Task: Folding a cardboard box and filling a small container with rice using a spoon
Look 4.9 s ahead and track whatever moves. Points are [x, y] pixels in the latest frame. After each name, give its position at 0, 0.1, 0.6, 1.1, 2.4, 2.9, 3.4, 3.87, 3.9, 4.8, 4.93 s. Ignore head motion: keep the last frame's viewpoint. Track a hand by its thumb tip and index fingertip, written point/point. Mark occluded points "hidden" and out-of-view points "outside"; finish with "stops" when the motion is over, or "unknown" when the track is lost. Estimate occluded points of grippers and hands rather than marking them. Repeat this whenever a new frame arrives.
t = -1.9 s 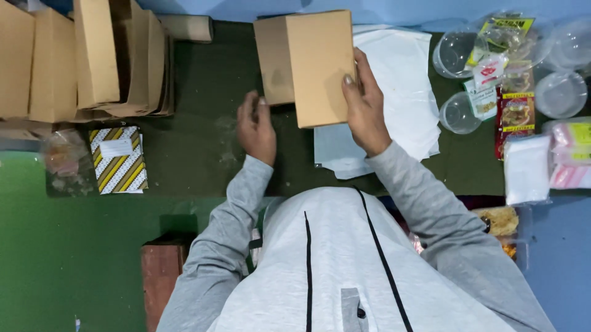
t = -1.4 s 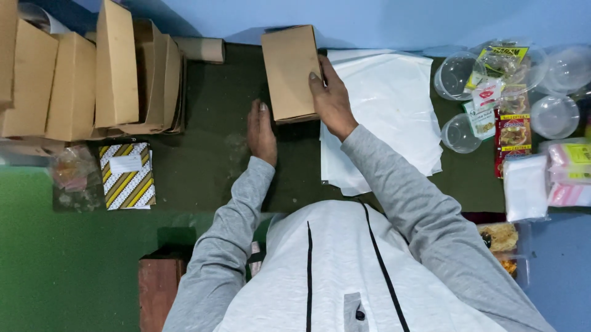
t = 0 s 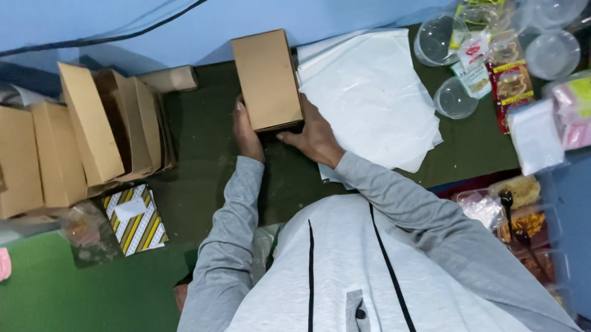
small clear plastic cup: [455, 98] [455, 98] [455, 98] [456, 98] [316, 175] [304, 175] [312, 176] [371, 193] [378, 197] [458, 250] [468, 255]
left hand: [241, 99]/[245, 89] [240, 101]/[244, 92] [226, 129]/[226, 124] [314, 175]/[317, 171] [322, 168]/[317, 164] [304, 171]/[305, 172] [314, 173]/[315, 178] [376, 191]/[373, 181] [383, 194]/[379, 182] [389, 208]/[392, 197] [409, 213]/[403, 198]
right hand: [273, 134]/[299, 91] [277, 135]/[300, 93] [341, 133]/[347, 106] [473, 103]/[477, 103] [419, 108]/[447, 92] [424, 141]/[426, 144] [419, 154]/[425, 154] [415, 211]/[422, 190] [416, 214]/[421, 193] [474, 259]/[474, 244] [483, 264]/[481, 252]

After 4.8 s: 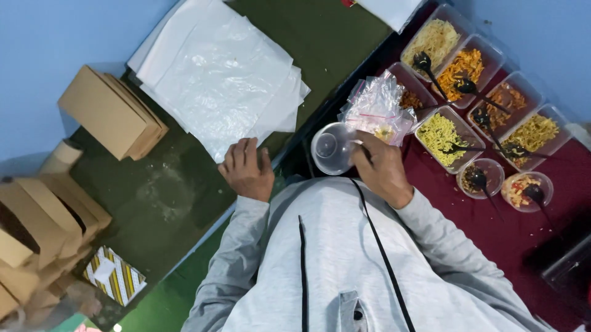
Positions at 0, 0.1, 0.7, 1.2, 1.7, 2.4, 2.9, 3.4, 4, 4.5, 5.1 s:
small clear plastic cup: [334, 148] [343, 148] [340, 162] [354, 190] [349, 200] [423, 231] [484, 257] [494, 254] [520, 270] [542, 293] [559, 286]
left hand: [265, 149]/[256, 139] [276, 143]/[267, 133] [278, 139]/[270, 128] [341, 179]/[353, 161] [337, 165]/[353, 179] [412, 193]/[422, 210] [479, 209]/[484, 235] [504, 228]/[502, 237] [534, 249]/[538, 257] [558, 277]/[557, 275] [578, 261]/[576, 274]
right hand: [353, 147]/[347, 134] [361, 147]/[357, 137] [359, 169]/[357, 157] [369, 199]/[380, 185] [372, 220]/[384, 207] [449, 255]/[464, 241] [520, 284]/[538, 270] [510, 269]/[528, 256] outside outside outside

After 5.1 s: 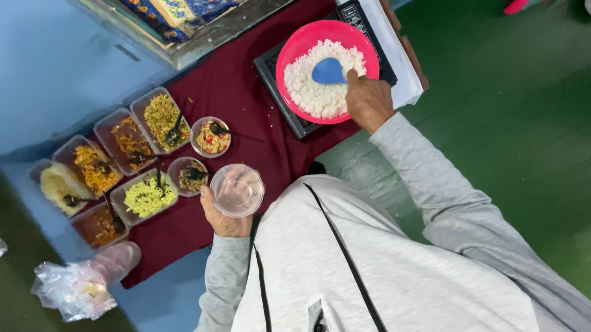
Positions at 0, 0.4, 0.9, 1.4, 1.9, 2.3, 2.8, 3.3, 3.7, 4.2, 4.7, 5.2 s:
small clear plastic cup: [236, 190] [220, 192] [215, 195] stops
blue plastic rice spoon: [334, 73] [342, 70] [345, 60] [339, 69] [323, 84] [317, 94] [331, 73] [341, 62] [326, 73] [319, 75] stops
left hand: [198, 185]/[238, 164] [183, 184]/[225, 168] [179, 187]/[222, 173] [178, 187]/[216, 177] [178, 188]/[218, 177] [183, 185]/[220, 175] [179, 184]/[218, 173] [180, 185]/[217, 175] [180, 186]/[216, 176] [185, 188]/[218, 178] [186, 188]/[220, 179] [182, 187]/[215, 179]
right hand: [350, 92]/[353, 85] [356, 85]/[363, 89] [354, 85]/[358, 85] [345, 93]/[352, 94] [340, 106]/[346, 106] [334, 109]/[341, 112] [343, 98]/[347, 100] [350, 88]/[354, 90] [338, 96]/[343, 96] [331, 96]/[336, 98] stops

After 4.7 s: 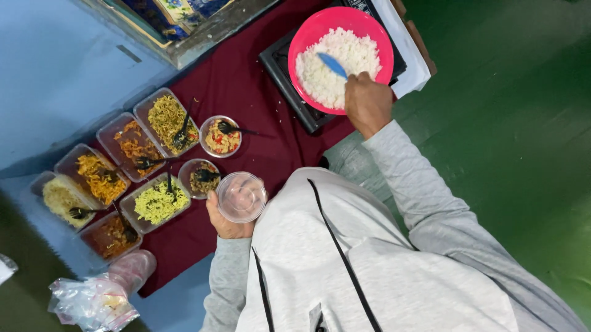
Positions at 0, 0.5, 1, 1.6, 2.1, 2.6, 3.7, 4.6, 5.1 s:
small clear plastic cup: [241, 197] [241, 198] [240, 197] [243, 196] [249, 198] [287, 140] [305, 118] [328, 111] [322, 116]
blue plastic rice spoon: [335, 66] [333, 70] [352, 50] [353, 47] [350, 53] [345, 58] [351, 73] [353, 96] [340, 106]
left hand: [208, 192]/[240, 180] [204, 191]/[236, 180] [204, 191]/[236, 181] [214, 192]/[240, 186] [220, 193]/[248, 189] [261, 126]/[286, 119] [278, 108]/[301, 104] [296, 92]/[328, 91] [289, 100]/[325, 96]
right hand: [348, 88]/[353, 90] [347, 90]/[351, 92] [361, 76]/[366, 77] [368, 77]/[367, 72] [360, 69]/[366, 76] [358, 71]/[363, 77] [371, 79]/[369, 89] [378, 113]/[373, 105] [373, 126]/[367, 113]

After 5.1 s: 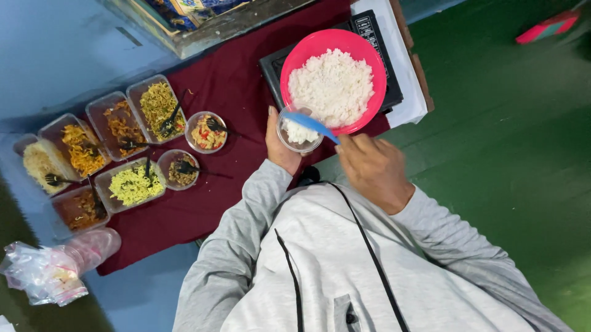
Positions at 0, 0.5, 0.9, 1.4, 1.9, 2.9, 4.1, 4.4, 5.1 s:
small clear plastic cup: [300, 130] [294, 138] [298, 142] [298, 141] [297, 139] [298, 132] [290, 138] [291, 141] [299, 140]
blue plastic rice spoon: [312, 124] [325, 105] [343, 55] [336, 67] [324, 91] [353, 84] [301, 143] [322, 105] [343, 67]
left hand: [269, 108]/[307, 110] [265, 119]/[293, 115] [270, 123]/[301, 131] [271, 121]/[301, 129] [272, 119]/[301, 128] [269, 111]/[301, 119] [259, 120]/[291, 126] [261, 124]/[292, 131] [271, 119]/[302, 128]
right hand: [341, 150]/[337, 136] [353, 132]/[352, 124] [357, 74]/[363, 75] [350, 84]/[356, 86] [340, 99]/[341, 105] [375, 96]/[373, 100] [337, 157]/[329, 150] [352, 128]/[351, 121] [357, 91]/[362, 91]

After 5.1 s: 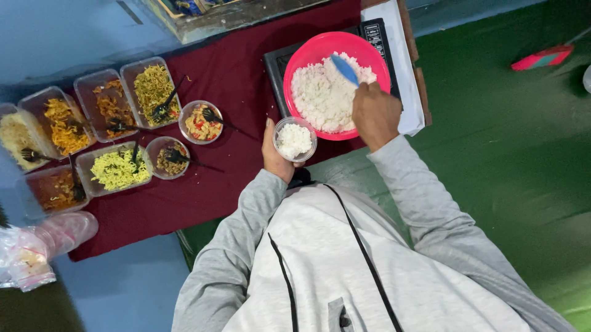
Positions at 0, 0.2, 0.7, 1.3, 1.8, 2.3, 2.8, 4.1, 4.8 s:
small clear plastic cup: [295, 139] [294, 139] [293, 138] [294, 138] [291, 137] [288, 132] [279, 132] [278, 138] [281, 142]
blue plastic rice spoon: [346, 71] [341, 81] [338, 77] [326, 93] [340, 86] [315, 120] [286, 130] [285, 129] [358, 64]
left hand: [268, 115]/[299, 127] [268, 116]/[298, 127] [267, 116]/[296, 127] [268, 117]/[298, 128] [264, 113]/[296, 126] [261, 107]/[295, 118] [252, 110]/[278, 120] [251, 119]/[273, 121] [254, 122]/[283, 128]
right hand: [358, 97]/[363, 98] [352, 104]/[355, 104] [352, 100]/[358, 103] [339, 108]/[339, 112] [358, 97]/[357, 107] [340, 138]/[334, 132] [319, 154]/[313, 142] [314, 151]/[312, 142] [371, 87]/[376, 90]

